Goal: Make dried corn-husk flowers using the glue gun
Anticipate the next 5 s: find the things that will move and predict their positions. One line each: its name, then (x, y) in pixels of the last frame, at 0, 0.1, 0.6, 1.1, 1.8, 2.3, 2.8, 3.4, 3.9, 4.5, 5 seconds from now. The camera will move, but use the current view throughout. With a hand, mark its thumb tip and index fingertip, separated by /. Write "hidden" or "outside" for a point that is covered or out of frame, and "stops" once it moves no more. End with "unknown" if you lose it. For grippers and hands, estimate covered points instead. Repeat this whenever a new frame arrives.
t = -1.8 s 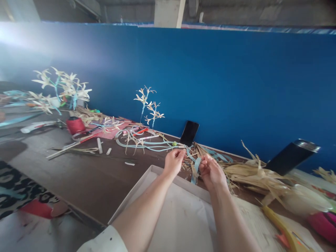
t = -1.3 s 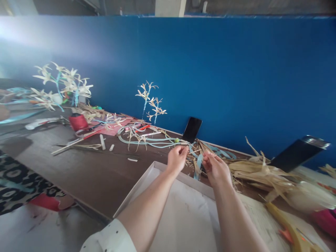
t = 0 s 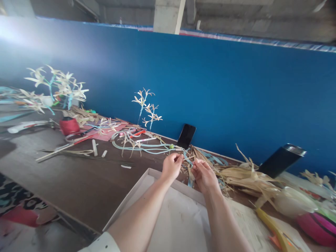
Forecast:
black smartphone: (186, 137) (186, 137) (186, 137) (186, 137) (186, 137) (188, 134) (189, 133) (195, 143) (195, 155) stops
thin stem with light blue tape: (189, 162) (189, 162) (187, 158) (190, 162) (194, 163) (198, 161) (198, 161) hidden hidden hidden hidden
left hand: (183, 155)/(184, 160) (183, 155)/(184, 160) (183, 155)/(184, 160) (180, 153)/(182, 156) (185, 142)/(179, 137) (194, 144)/(179, 133) (192, 142)/(178, 133) (200, 159)/(183, 142) (198, 170)/(181, 151) (194, 171)/(179, 150) (195, 171)/(178, 150)
right hand: (197, 160)/(197, 161) (196, 160)/(197, 160) (196, 161)/(201, 150) (202, 159)/(207, 150) (199, 160)/(196, 170) (195, 162)/(194, 173) (194, 162)/(192, 169) (212, 159)/(206, 151) (204, 158)/(194, 152) (203, 157)/(190, 153) (195, 161)/(191, 152)

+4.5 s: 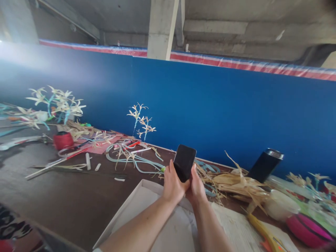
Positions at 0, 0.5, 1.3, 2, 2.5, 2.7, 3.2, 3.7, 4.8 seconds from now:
black smartphone: (184, 162) (184, 164) (189, 167) (187, 170) stops
left hand: (186, 179)/(172, 160) (187, 179)/(171, 160) (190, 182)/(176, 163) (177, 166)/(182, 166) stops
right hand: (193, 165)/(181, 162) (186, 169)/(183, 161) (193, 166)/(186, 165) (195, 165)/(184, 163) (185, 170)/(185, 164) stops

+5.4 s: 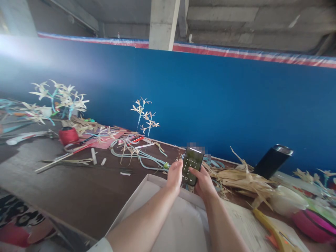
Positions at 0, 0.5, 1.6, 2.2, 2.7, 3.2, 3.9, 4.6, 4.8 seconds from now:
black smartphone: (192, 167) (190, 165) (190, 166) (190, 165) (190, 164) (190, 164) (190, 164) (198, 156) (198, 147)
left hand: (181, 160)/(184, 163) (179, 159)/(181, 163) (179, 159)/(182, 162) (180, 158)/(183, 162) (180, 158)/(184, 164) (179, 158)/(183, 163) (179, 156)/(183, 164) (187, 168)/(186, 160) (185, 167)/(185, 161)
right hand: (191, 167)/(190, 159) (195, 165)/(191, 158) (192, 168)/(191, 159) (192, 168)/(191, 158) (202, 160)/(190, 156) (200, 160)/(193, 158) (199, 160)/(196, 161) (207, 153)/(205, 156) (206, 144)/(205, 146)

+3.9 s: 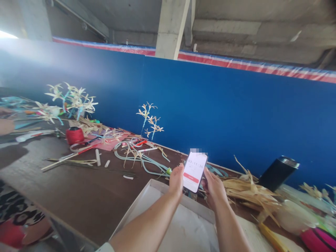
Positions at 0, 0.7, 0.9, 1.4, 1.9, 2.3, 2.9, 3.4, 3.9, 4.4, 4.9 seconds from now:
black smartphone: (194, 172) (202, 163) (202, 154) (191, 143) (185, 144) stops
thin stem with light blue tape: hidden hidden (187, 174) (190, 177) (191, 178) (191, 180) (192, 179) (192, 179) (192, 178) (197, 179) (204, 187)
left hand: (184, 162)/(187, 171) (192, 175)/(191, 167) (190, 174)/(189, 168) (191, 176)/(194, 176) (192, 177)/(194, 175) (193, 178)/(195, 176) (193, 178)/(195, 176) (193, 178)/(195, 176) (192, 178)/(195, 176) (193, 176)/(194, 173) (201, 194)/(209, 183)
right hand: (204, 167)/(200, 168) (211, 161)/(209, 163) (210, 151)/(209, 154) (197, 141)/(195, 144) (191, 142)/(190, 144) (190, 144)/(188, 147) (191, 145)/(190, 147) (196, 145)/(194, 147) (204, 146)/(204, 145) (208, 172)/(209, 166) (215, 178)/(218, 169)

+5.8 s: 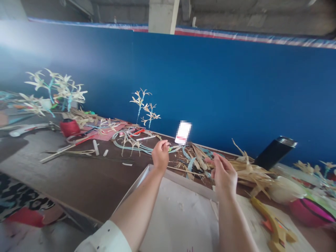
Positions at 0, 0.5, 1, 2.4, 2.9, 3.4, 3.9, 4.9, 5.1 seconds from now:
thin stem with light blue tape: (190, 165) (188, 160) (187, 157) (187, 157) (188, 159) (189, 163) (189, 161) (189, 161) (189, 164)
left hand: (166, 144)/(167, 141) (172, 146)/(173, 143) (185, 154)/(183, 148) (186, 153)/(185, 151) (190, 157)/(187, 153) (191, 159)/(189, 156) (189, 157)/(189, 155) (189, 155)/(190, 153) (194, 159)/(195, 153)
right hand: (216, 156)/(214, 153) (205, 160)/(204, 159) (191, 159)/(192, 153) (191, 159)/(191, 157) (191, 159)/(190, 158) (192, 159)/(191, 162) (198, 157)/(196, 156) (197, 156)/(195, 154) (195, 158)/(193, 154)

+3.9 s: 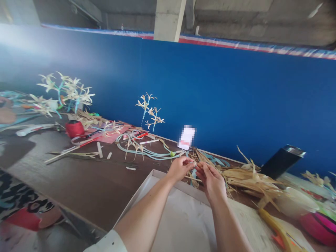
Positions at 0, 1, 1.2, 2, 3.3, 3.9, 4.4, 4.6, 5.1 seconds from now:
black-handled scissors: hidden hidden hidden hidden hidden (200, 177) (199, 177) (201, 176) (207, 162)
left hand: (195, 164)/(194, 162) (195, 161)/(196, 159) (200, 166)/(201, 160) (188, 162)/(189, 161) (184, 159)/(185, 162) (185, 164)/(187, 165) (194, 178)/(192, 178) stops
right hand: (203, 164)/(201, 163) (204, 163)/(200, 160) (201, 165)/(198, 161) (223, 172)/(226, 168) (203, 176)/(204, 178) (203, 181)/(202, 178) (202, 180)/(200, 178) (203, 178)/(201, 172) (207, 167)/(210, 163)

